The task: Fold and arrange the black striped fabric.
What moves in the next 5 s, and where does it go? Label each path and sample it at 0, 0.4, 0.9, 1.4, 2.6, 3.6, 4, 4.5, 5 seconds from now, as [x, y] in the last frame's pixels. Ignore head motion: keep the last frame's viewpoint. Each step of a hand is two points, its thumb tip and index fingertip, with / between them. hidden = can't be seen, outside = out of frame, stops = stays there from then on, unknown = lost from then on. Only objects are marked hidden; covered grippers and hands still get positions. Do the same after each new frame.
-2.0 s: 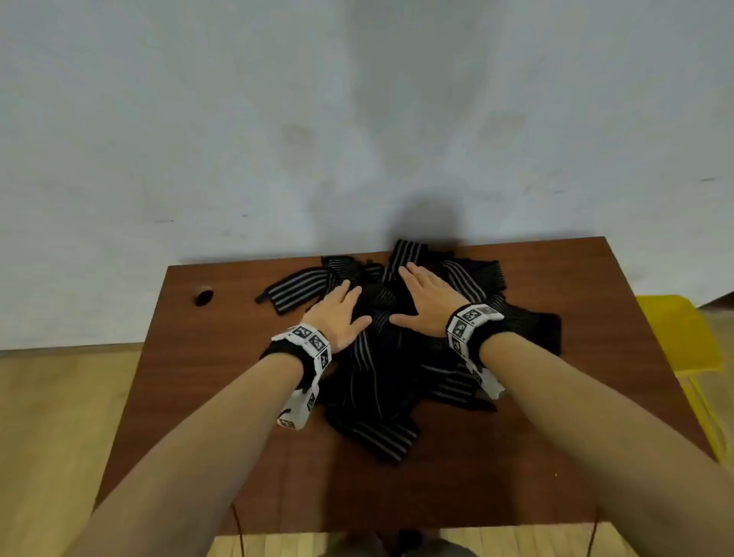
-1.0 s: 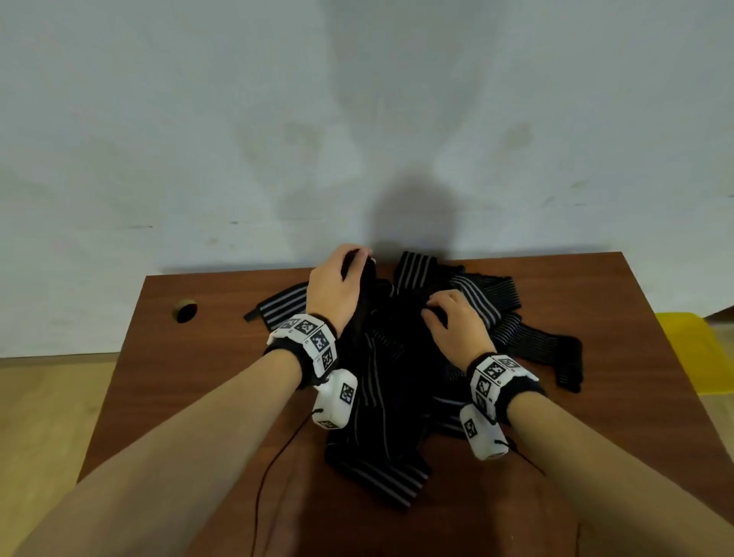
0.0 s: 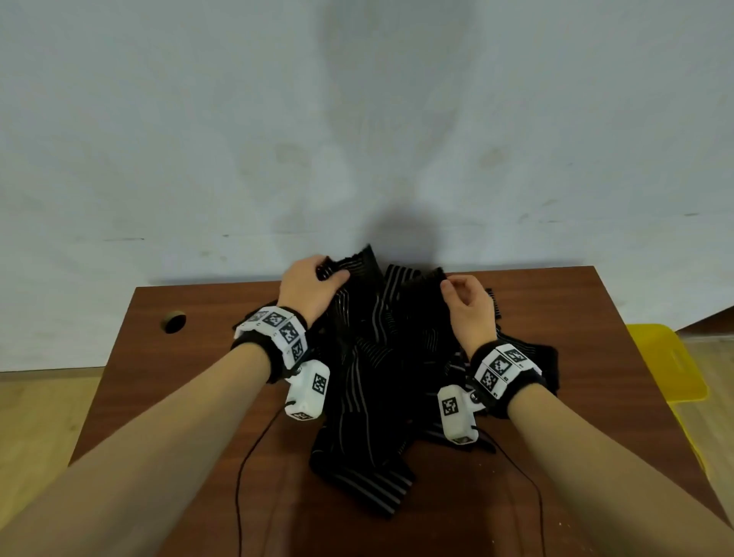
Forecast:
black wrap with thin stripes: [353, 285] [329, 253] [347, 315] [353, 292] [356, 311] [323, 334] [328, 340] [332, 364] [308, 396]
pile of black striped wraps: [401, 350] [411, 349] [417, 340] [421, 327] [456, 312] [447, 341] stops
black wrap with wide gray stripes and end tab: [296, 309] [309, 302] [288, 312] stops
left hand: [348, 270]/[336, 273] [319, 216]/[313, 223] [355, 379]/[330, 333] [384, 346]/[371, 301] [349, 305]/[339, 292] [299, 307]/[300, 315] [291, 331]/[297, 327] [304, 321]/[326, 326] [319, 402]/[324, 396]
right hand: [446, 283]/[444, 281] [347, 462]/[338, 369] [391, 383]/[394, 318] [393, 394]/[407, 320] [417, 324]/[440, 286] [348, 326]/[333, 309] [348, 337]/[354, 331] [308, 387]/[307, 355] [353, 317]/[329, 331]

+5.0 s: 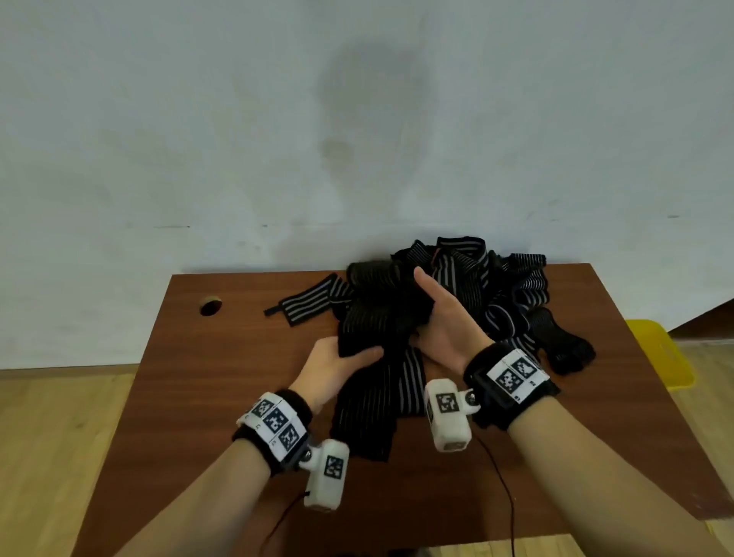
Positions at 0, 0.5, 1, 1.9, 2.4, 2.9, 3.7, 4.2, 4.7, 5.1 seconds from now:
black wrap with thin stripes: [373, 339] [378, 341] [385, 350] [378, 317] [375, 336] [380, 365] [427, 301] [367, 351] [382, 340] [385, 360]
left hand: [377, 349]/[378, 347] [353, 317]/[361, 337] [368, 330]/[385, 312] [362, 292]/[371, 317] [364, 323]/[375, 325] [358, 350]/[362, 345] [392, 358]/[383, 367] [383, 353]/[369, 359] [364, 330]/[354, 308] [365, 317]/[367, 307]
right hand: [410, 274]/[383, 291] [382, 335]/[375, 328] [390, 314]/[398, 314] [392, 299]/[384, 313] [385, 318]/[380, 306] [396, 334]/[391, 332] [462, 252]/[436, 252] [385, 349]/[379, 312] [402, 328]/[402, 323] [374, 335]/[382, 310]

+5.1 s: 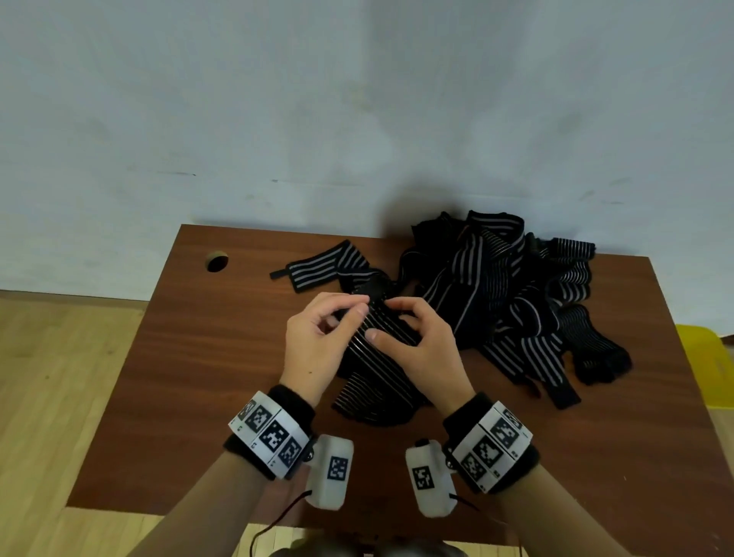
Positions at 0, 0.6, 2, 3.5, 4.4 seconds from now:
black wrap with thin stripes: [378, 362] [387, 343] [391, 358] [359, 324] [366, 332]
left hand: [361, 309]/[365, 299] [353, 307]/[354, 288] [376, 328]/[383, 310] [348, 292]/[359, 277] [357, 297]/[367, 281]
right hand: [369, 332]/[384, 302] [399, 318]/[395, 309] [399, 325]/[408, 318] [382, 293]/[378, 284] [389, 303]/[382, 287]

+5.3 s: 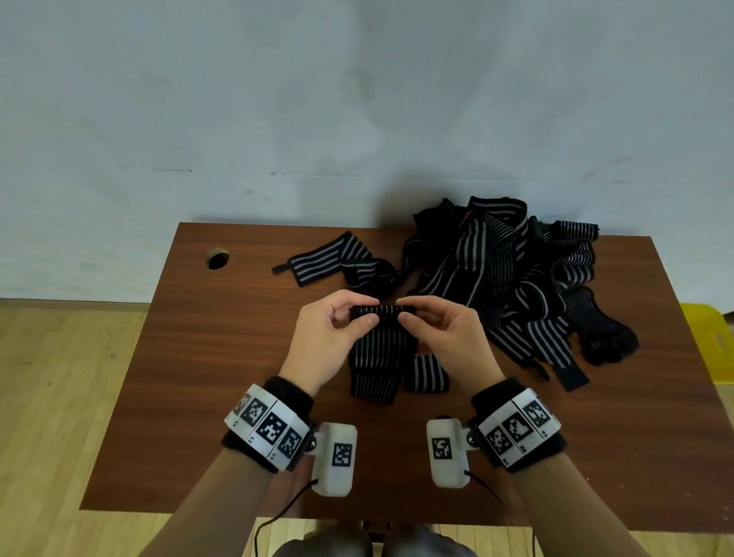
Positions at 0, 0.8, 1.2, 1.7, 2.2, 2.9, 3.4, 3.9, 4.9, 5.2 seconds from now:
black wrap with thin stripes: [380, 345] [384, 354] [383, 355] [373, 343] [368, 315] [378, 325] [379, 350] [378, 340] [390, 353] [386, 341]
left hand: [374, 317]/[378, 303] [373, 324]/[381, 313] [372, 327]/[377, 319] [368, 305]/[378, 307] [359, 273]/[360, 258] [369, 316]/[376, 295] [372, 303]/[374, 314] [371, 315]/[378, 312] [379, 314]/[377, 299] [382, 303]/[381, 310]
right hand: [404, 317]/[399, 303] [409, 331]/[404, 314] [403, 325]/[392, 321] [394, 318]/[386, 302] [385, 330]/[374, 327] [398, 302]/[386, 289] [385, 326]/[382, 298] [402, 314]/[391, 305] [399, 321]/[389, 315] [398, 321]/[397, 300]

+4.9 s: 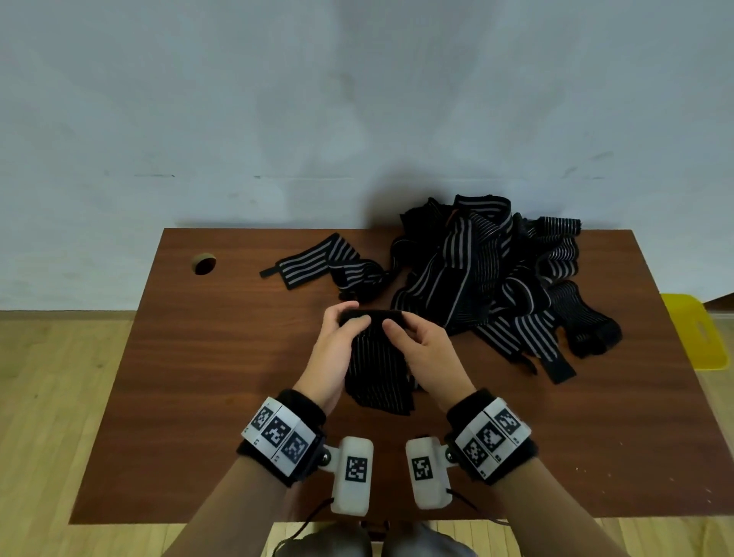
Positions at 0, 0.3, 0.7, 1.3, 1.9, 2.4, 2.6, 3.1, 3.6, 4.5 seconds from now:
black wrap with thin stripes: [378, 354] [375, 342] [372, 354] [378, 336] [359, 357] [364, 356] [364, 366] [369, 368] [381, 362] [399, 363]
left hand: [366, 315]/[364, 300] [369, 304]/[369, 312] [360, 303]/[361, 301] [372, 319]/[373, 302] [353, 316]/[362, 316] [351, 317]/[366, 320] [361, 319]/[368, 328] [367, 334]/[367, 324] [371, 331]/[383, 339] [387, 340]/[393, 338]
right hand: [387, 322]/[377, 316] [386, 322]/[384, 301] [385, 347]/[376, 342] [391, 312]/[381, 303] [371, 330]/[367, 312] [375, 341]/[376, 320] [377, 352]/[375, 329] [384, 332]/[379, 328] [390, 362]/[386, 346] [405, 358]/[409, 334]

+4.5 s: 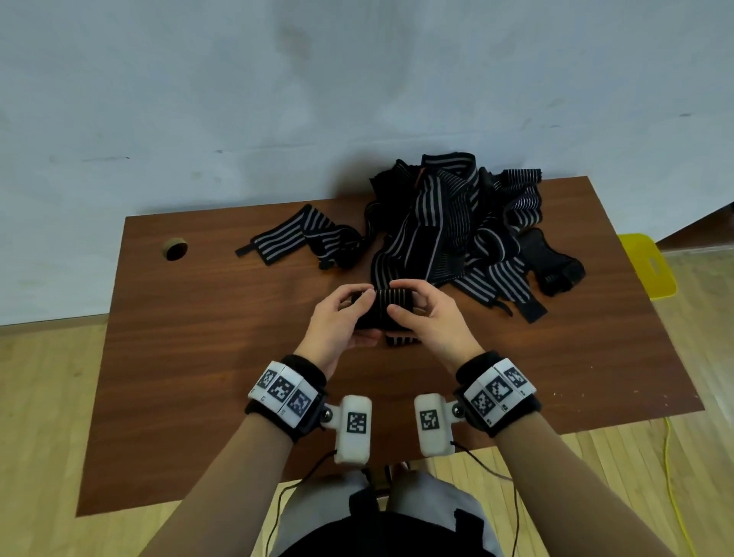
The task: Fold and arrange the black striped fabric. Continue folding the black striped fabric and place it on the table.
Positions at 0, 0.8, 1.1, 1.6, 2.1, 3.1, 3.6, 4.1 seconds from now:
black wrap with thin stripes: [384, 309] [433, 289] [431, 294] [311, 303] [260, 286] [259, 280] stops
left hand: [371, 292]/[376, 290] [426, 275]/[423, 269] [422, 289]/[418, 274] [297, 304]/[283, 303] [246, 284]/[234, 282] [245, 275]/[233, 268] [363, 238]/[359, 230] [426, 255]/[421, 246]
right hand: [389, 307]/[390, 285] [450, 290]/[444, 279] [450, 293]/[443, 283] [325, 301]/[330, 292] [262, 298]/[277, 276] [278, 295]/[288, 269] [409, 249]/[404, 236] [446, 246]/[461, 241]

